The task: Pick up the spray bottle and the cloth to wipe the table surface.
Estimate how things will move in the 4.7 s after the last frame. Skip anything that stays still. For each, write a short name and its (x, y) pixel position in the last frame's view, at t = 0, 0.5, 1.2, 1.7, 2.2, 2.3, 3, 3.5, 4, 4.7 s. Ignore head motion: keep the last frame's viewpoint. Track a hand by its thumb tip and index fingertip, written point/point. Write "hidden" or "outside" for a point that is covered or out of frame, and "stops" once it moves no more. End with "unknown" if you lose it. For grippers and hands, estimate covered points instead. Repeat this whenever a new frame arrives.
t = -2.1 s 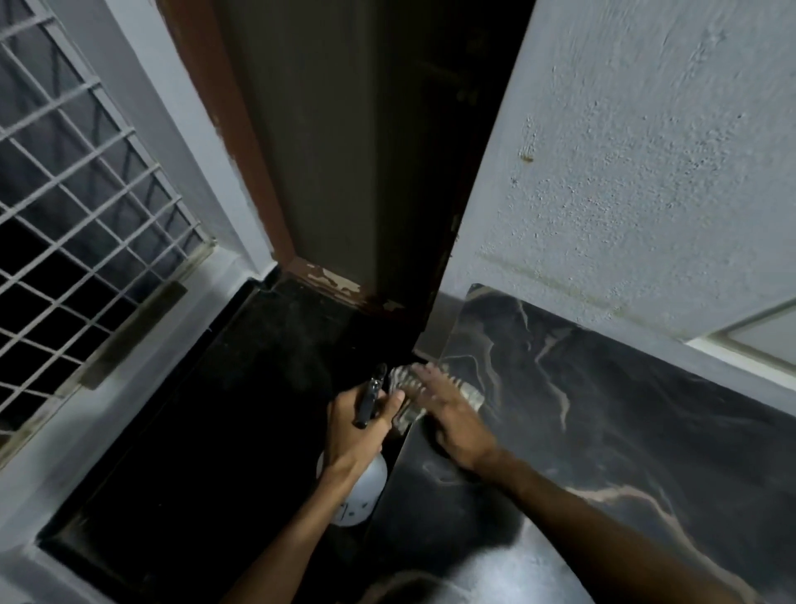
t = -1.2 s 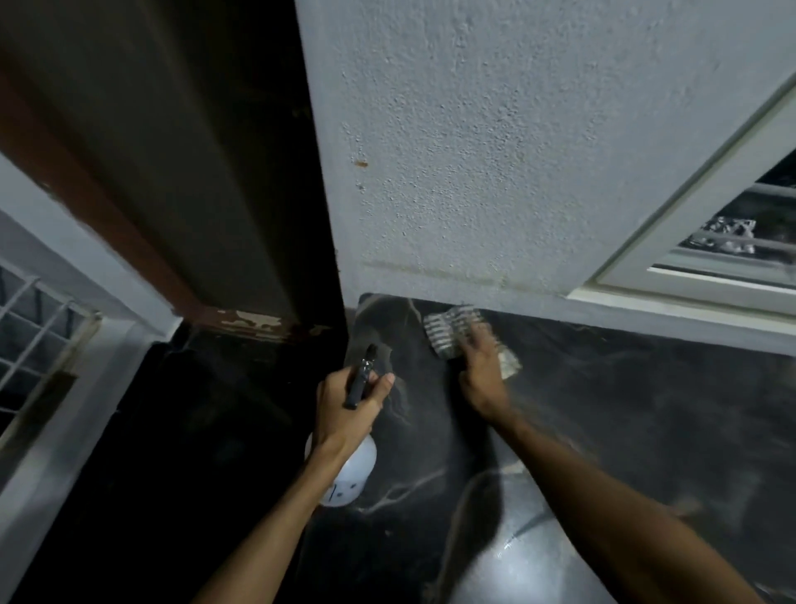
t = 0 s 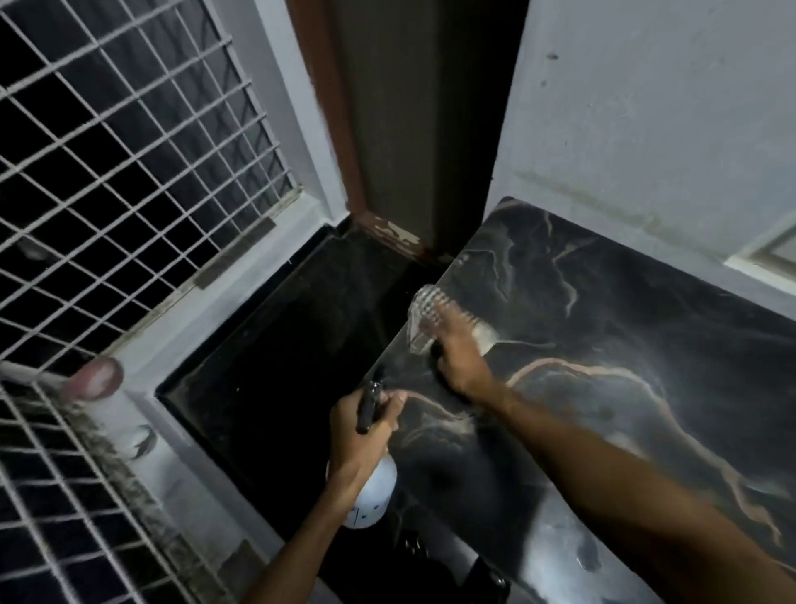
white spray bottle with black nozzle: (367, 478) (355, 512) (456, 505) (399, 454) (388, 512) (398, 540) outside (542, 600) (571, 519) (724, 483)
checkered cloth: (444, 321) (403, 378) (551, 323) (448, 304) (426, 343) (421, 405) (609, 408) (661, 462) (671, 403) (726, 325)
left hand: (400, 392)/(399, 412) (384, 428)/(376, 446) (482, 403)/(481, 435) (426, 370)/(418, 395) (405, 417)/(401, 441) (414, 439)/(409, 464) (532, 533)/(527, 574) (604, 504)/(579, 542) (633, 446)/(620, 466) (763, 409)/(744, 429)
right hand: (444, 351)/(423, 321) (418, 396)/(381, 373) (557, 352)/(538, 316) (458, 323)/(432, 300) (435, 367)/(408, 341) (432, 427)/(394, 417) (626, 457)/(591, 405) (656, 505)/(634, 452) (671, 437)/(658, 394) (729, 355)/(709, 322)

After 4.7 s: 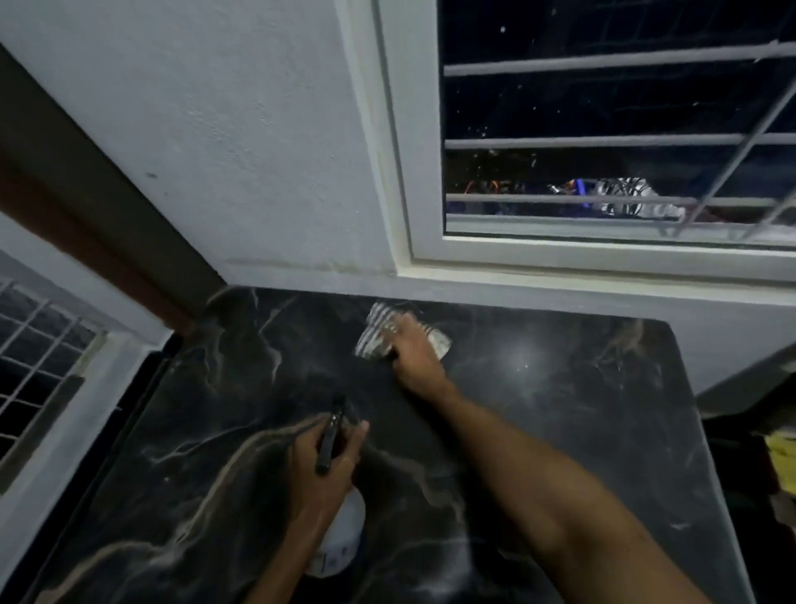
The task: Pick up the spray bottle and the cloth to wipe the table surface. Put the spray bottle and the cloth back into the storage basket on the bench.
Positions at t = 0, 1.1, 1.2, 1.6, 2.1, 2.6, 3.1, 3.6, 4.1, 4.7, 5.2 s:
white spray bottle with black nozzle: (333, 513) (495, 509) (475, 540) outside outside outside outside outside outside outside outside
checkered cloth: (398, 334) (606, 420) (639, 416) (494, 450) (393, 454) outside outside outside outside (761, 600) outside
left hand: (363, 420)/(353, 446) (527, 424)/(515, 450) (509, 448)/(495, 474) (376, 549)/(347, 594) outside outside outside outside outside outside outside
right hand: (405, 359)/(390, 335) (638, 469)/(603, 417) (649, 466)/(628, 409) (483, 495)/(475, 447) (372, 500)/(365, 453) outside outside outside outside outside outside

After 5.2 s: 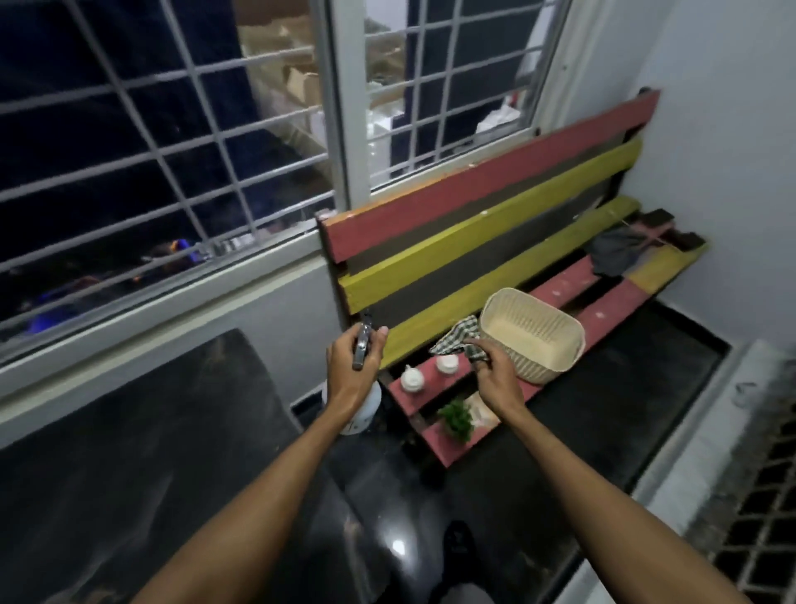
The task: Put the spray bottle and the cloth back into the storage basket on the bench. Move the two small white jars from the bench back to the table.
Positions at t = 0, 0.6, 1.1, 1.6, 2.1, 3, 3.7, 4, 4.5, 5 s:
white spray bottle with black nozzle: (356, 395) (533, 286) (523, 318) (517, 319) (510, 323) stops
checkered cloth: (461, 339) (561, 312) (538, 339) (541, 337) (536, 345) stops
small white jar: (412, 380) (412, 380) (412, 380) (412, 380) (412, 380) (372, 371) outside outside outside outside
small white jar: (448, 362) (448, 362) (448, 362) (448, 362) (448, 362) (422, 353) (76, 553) (88, 540) (116, 521) (120, 518)
left hand: (381, 326)/(370, 354) (544, 268)/(536, 272) (539, 314)/(526, 308) (507, 329)/(512, 307) (418, 362)/(411, 345) (389, 374)/(366, 356) outside outside outside outside
right hand: (482, 369)/(464, 345) (572, 322)/(563, 316) (541, 350)/(533, 342) (546, 336)/(544, 330) (475, 362)/(476, 345) (414, 363)/(421, 342) outside/(62, 552) (46, 584)/(71, 529) (63, 562)/(101, 525) (70, 580)/(104, 526)

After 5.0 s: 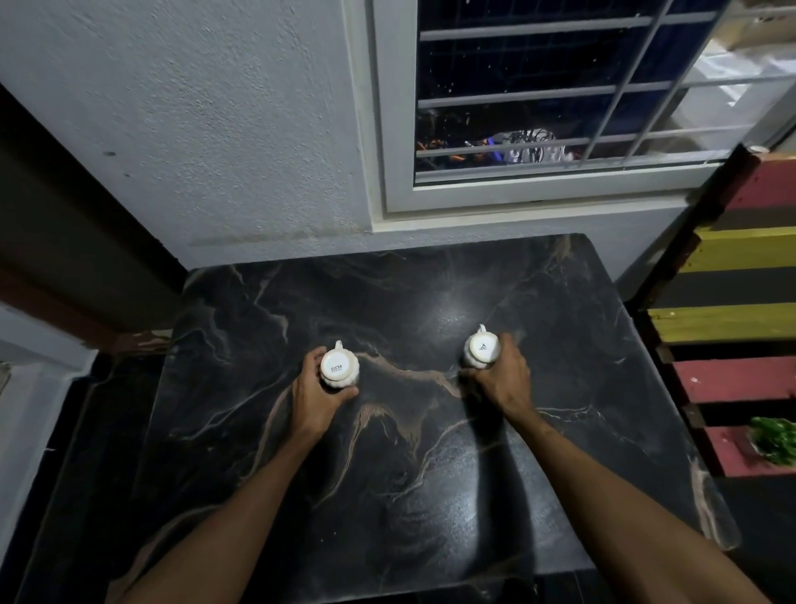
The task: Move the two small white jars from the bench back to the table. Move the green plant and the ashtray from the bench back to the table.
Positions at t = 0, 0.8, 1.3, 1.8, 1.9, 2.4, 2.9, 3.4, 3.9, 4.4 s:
small green potted plant: (772, 440) (772, 440) (772, 440) (775, 440) (779, 440) (764, 387) (566, 282) (408, 294) stops
clear glass ashtray: outside outside outside outside outside outside (672, 383) (452, 425) (428, 426) (422, 425)
left hand: (360, 399)/(332, 352) (635, 373)/(617, 325) outside outside/(775, 422) outside/(779, 425) outside/(764, 375) (576, 321)/(562, 272) (410, 329)/(398, 292) (406, 333)/(392, 297) (406, 326)/(394, 290)
right hand: (459, 374)/(486, 349) (720, 393)/(743, 373) outside outside outside outside (686, 414)/(707, 400) (470, 453)/(475, 440) (443, 447)/(449, 433) (437, 439)/(448, 430)

